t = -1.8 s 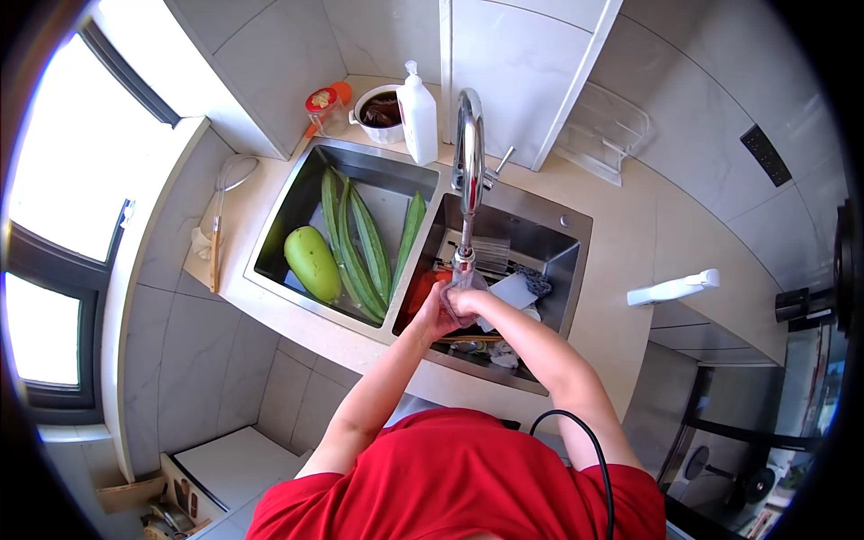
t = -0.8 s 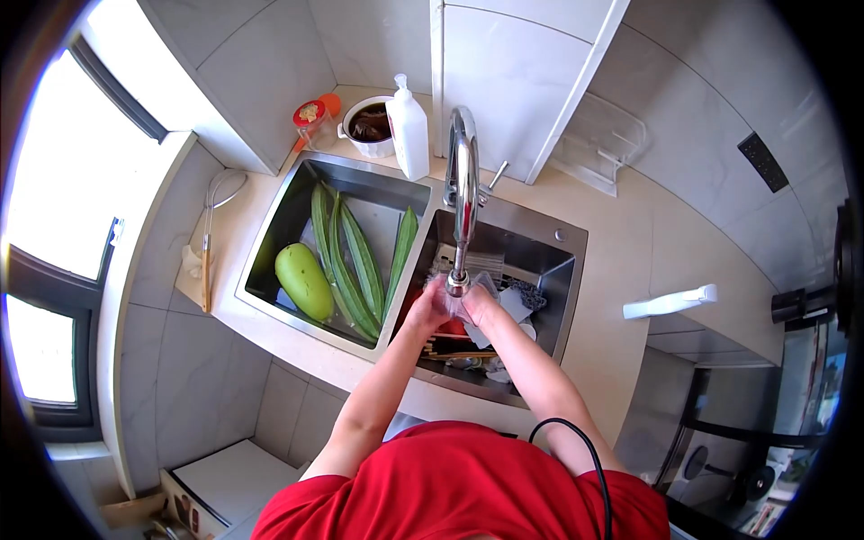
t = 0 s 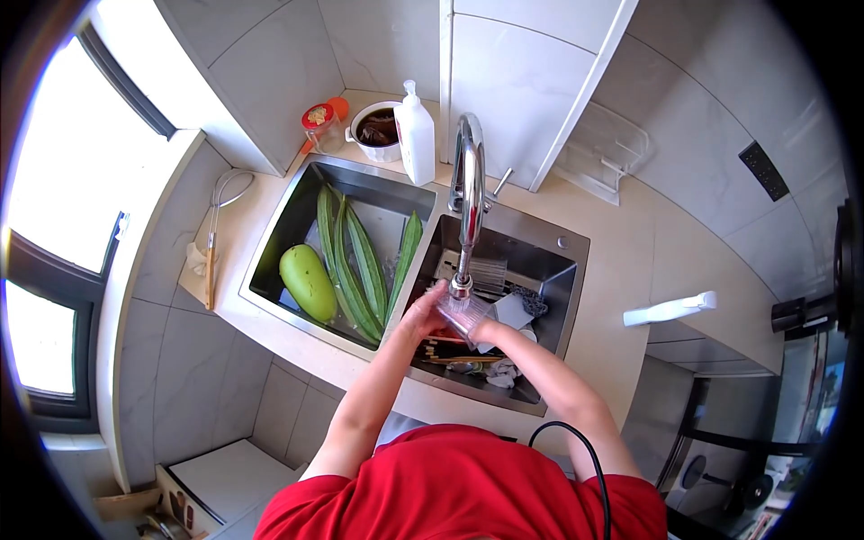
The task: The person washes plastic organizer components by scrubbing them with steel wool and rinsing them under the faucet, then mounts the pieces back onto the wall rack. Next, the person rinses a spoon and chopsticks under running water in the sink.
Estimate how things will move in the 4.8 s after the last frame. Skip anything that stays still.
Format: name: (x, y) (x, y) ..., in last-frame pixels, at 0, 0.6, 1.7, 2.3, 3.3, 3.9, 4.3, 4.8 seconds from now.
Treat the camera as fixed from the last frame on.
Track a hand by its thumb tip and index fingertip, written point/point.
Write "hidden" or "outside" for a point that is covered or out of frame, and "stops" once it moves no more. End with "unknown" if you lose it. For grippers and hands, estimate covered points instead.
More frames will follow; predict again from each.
clear ribbed plastic cup: (463, 312) (463, 312) (447, 305) (452, 326) (463, 312) (481, 326) (484, 321) (484, 308)
chrome gooseneck faucet spout: (471, 182) (471, 182) (471, 182) (471, 182) (471, 182) (471, 182) (471, 182) (503, 172)
left hand: (443, 280)/(459, 285) (438, 282)/(452, 296) (427, 297)/(449, 303) (429, 326)/(453, 332) (426, 312)/(434, 316) (445, 321)/(454, 317) (438, 310)/(441, 298) (488, 280)/(498, 261)
right hand: (442, 308)/(437, 297) (438, 308)/(434, 311) (443, 333)/(436, 316) (451, 351)/(454, 343) (481, 308)/(478, 313) (508, 319)/(490, 320) (511, 316)/(507, 323) (462, 320)/(469, 319)

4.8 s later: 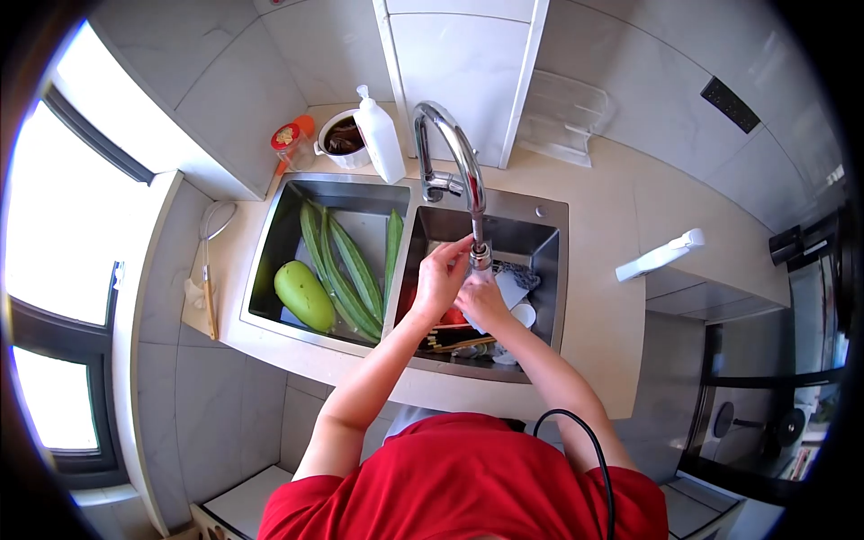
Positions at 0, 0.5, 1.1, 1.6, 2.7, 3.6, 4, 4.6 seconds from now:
clear ribbed plastic cup: (473, 286) (482, 291) (462, 312) (434, 310) (483, 320) (497, 319) (545, 333) (601, 195)
left hand: (466, 256)/(472, 235) (452, 303)/(451, 266) (458, 293)/(461, 308) (422, 289)/(435, 308) (465, 306)/(482, 321) (482, 308)/(499, 322) (540, 337)/(534, 312) (595, 209)/(577, 155)
right hand: (453, 303)/(459, 300) (476, 301)/(481, 299) (486, 292)/(478, 299) (485, 202)/(483, 190) (523, 311)/(512, 303) (534, 297)/(523, 299) (574, 309)/(564, 309) (622, 207)/(610, 182)

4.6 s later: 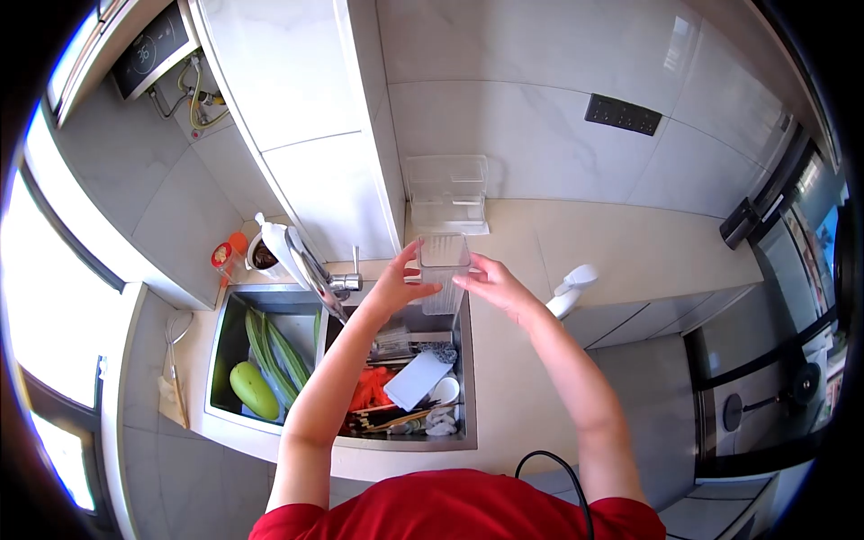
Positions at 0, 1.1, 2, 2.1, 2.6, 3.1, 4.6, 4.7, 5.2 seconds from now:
clear ribbed plastic cup: (443, 273) (425, 151) (429, 171) (429, 172) (428, 177) (427, 181) stops
clear ribbed plastic cup: (390, 343) (390, 343) (390, 343) (390, 343) (390, 343) (390, 343) (390, 344) (386, 346) (370, 377)
left hand: (439, 287)/(420, 240) (408, 137)/(406, 143) (413, 154)/(410, 161) (414, 155)/(411, 163) (411, 167)/(411, 170) (411, 175)/(412, 174) (363, 397)/(363, 392) (358, 384)/(359, 380) (346, 361)/(369, 367)
right hand: (454, 280)/(455, 256) (434, 136)/(435, 141) (436, 156)/(437, 164) (437, 157)/(438, 165) (438, 168)/(444, 166) (438, 173)/(444, 170) (397, 348)/(406, 336) (394, 349)/(401, 337) (362, 396)/(352, 385)

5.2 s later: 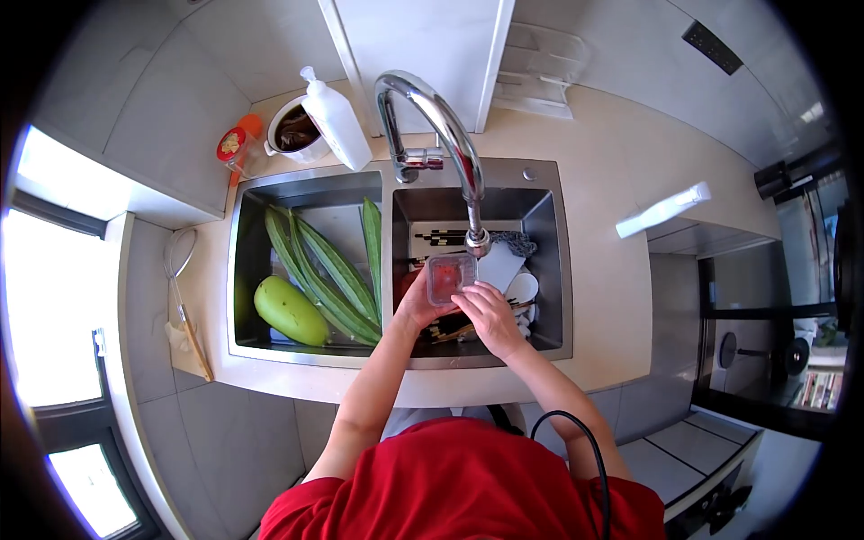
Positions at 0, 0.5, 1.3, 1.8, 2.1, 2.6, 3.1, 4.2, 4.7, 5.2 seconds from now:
clear ribbed plastic cup: (451, 278) (466, 274) (452, 270) (452, 272) (448, 267) (454, 263) (458, 264) (488, 266) (504, 251) (503, 247)
chrome gooseneck faucet spout: (443, 116) (443, 116) (453, 74) (441, 51) stops
steel wool scrubber: (517, 244) (517, 244) (517, 244) (510, 244) (503, 247) (474, 266) (473, 269) (464, 249) (476, 223) (474, 222)
left hand: (426, 261)/(455, 266) (442, 261)/(466, 259) (429, 254)/(454, 252) (426, 247)/(446, 251) (419, 243)/(441, 246) (433, 244)/(452, 247) (445, 241)/(446, 244) (480, 231)/(481, 240) (494, 219)/(500, 201) (490, 213)/(493, 202)
right hand: (470, 309)/(458, 296) (485, 307)/(478, 294) (517, 166)/(518, 157) (517, 233)/(514, 215) (513, 248)/(512, 234) (477, 262)/(484, 247) (485, 280)/(487, 260) (479, 272)/(473, 248) (488, 264)/(486, 231) (485, 268)/(490, 233)

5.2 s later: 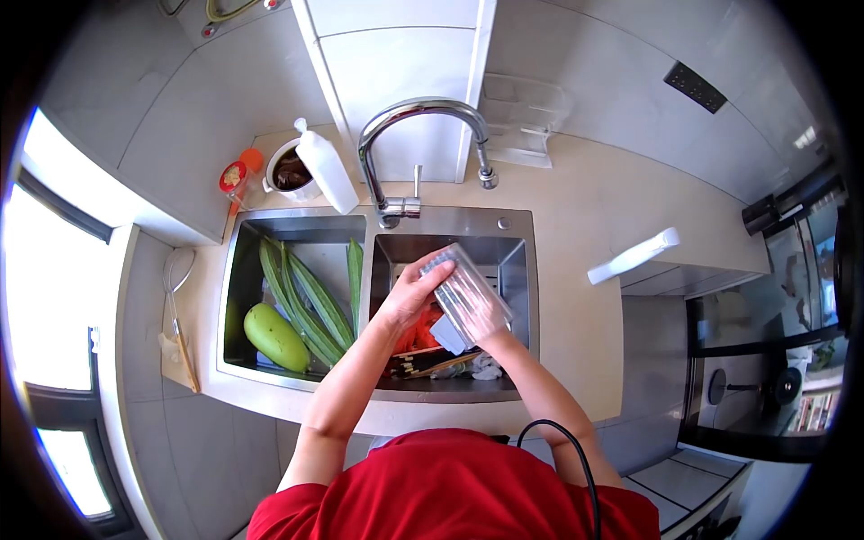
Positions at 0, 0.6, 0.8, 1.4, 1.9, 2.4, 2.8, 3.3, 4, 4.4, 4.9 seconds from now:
clear ribbed plastic cup: (467, 293) (427, 291) (420, 289) (423, 278) (425, 278) (418, 275) (429, 280) (438, 291) (429, 297) stops
steel wool scrubber: (444, 269) (405, 279) (400, 291) (398, 275) (407, 269) (398, 274) (406, 271) (415, 274) (404, 279) (404, 294) (401, 290)
left hand: (448, 264)/(456, 253) (391, 267)/(405, 254) (383, 266)/(400, 263) (393, 268)/(395, 246) (388, 264)/(402, 243) (380, 256)/(394, 230) (393, 260)/(407, 254) (400, 271)/(417, 254) (387, 273)/(409, 253) (377, 276)/(396, 253) (373, 275)/(397, 261)
right hand: (447, 312)/(452, 281) (403, 302)/(399, 273) (403, 304)/(394, 277) (410, 272)/(394, 257) (410, 285)/(398, 256) (407, 280)/(392, 256) (422, 275)/(405, 259) (426, 289)/(416, 268) (431, 296)/(413, 270) (402, 317)/(384, 283) (402, 307)/(392, 272)

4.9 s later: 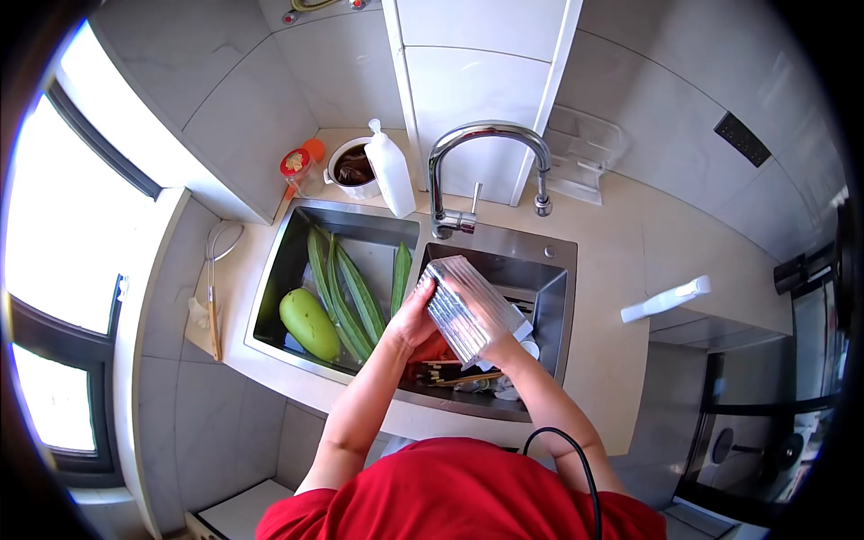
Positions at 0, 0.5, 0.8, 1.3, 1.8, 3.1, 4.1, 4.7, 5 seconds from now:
clear ribbed plastic cup: (471, 309) (478, 315) (477, 313) (476, 315) (467, 319) (448, 282) (467, 305) (447, 314) (446, 312)
steel wool scrubber: (452, 297) (456, 303) (459, 301) (455, 305) (454, 307) (486, 344) (492, 389) (488, 388) (512, 362)
left hand: (428, 278)/(451, 269) (440, 281)/(460, 276) (437, 286)/(465, 264) (432, 290)/(464, 264) (445, 286)/(457, 275) (408, 241)/(444, 245) (426, 262)/(453, 272) (411, 277)/(438, 293) (405, 269)/(430, 285)
right hand: (452, 312)/(448, 278) (468, 297)/(454, 276) (452, 320)/(451, 281) (452, 318)/(447, 284) (453, 334)/(443, 308) (499, 358)/(487, 341) (528, 282)/(523, 268) (494, 389)/(500, 378) (524, 353)/(533, 347)

